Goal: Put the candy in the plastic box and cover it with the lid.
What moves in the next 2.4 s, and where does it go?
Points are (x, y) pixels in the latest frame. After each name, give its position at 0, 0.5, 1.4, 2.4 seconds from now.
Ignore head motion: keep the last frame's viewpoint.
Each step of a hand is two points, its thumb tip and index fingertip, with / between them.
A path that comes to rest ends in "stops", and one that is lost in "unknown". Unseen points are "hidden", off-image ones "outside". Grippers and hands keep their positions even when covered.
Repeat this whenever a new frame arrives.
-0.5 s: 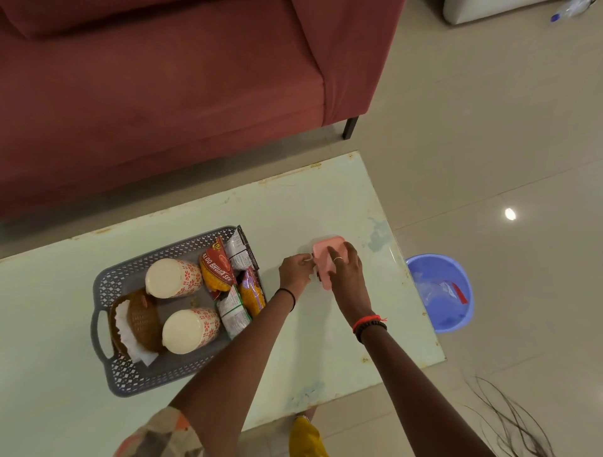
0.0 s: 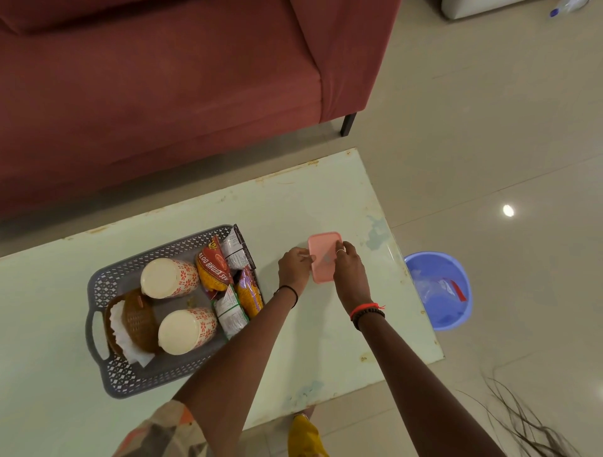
pink plastic lid: (325, 256) (329, 257) (328, 258) (308, 263)
left hand: (314, 259)/(307, 251) (327, 273)/(312, 238) (327, 281)/(315, 244) (310, 283)/(292, 250)
right hand: (342, 262)/(342, 240) (351, 274)/(355, 256) (337, 239)/(338, 241) (332, 273)/(326, 264)

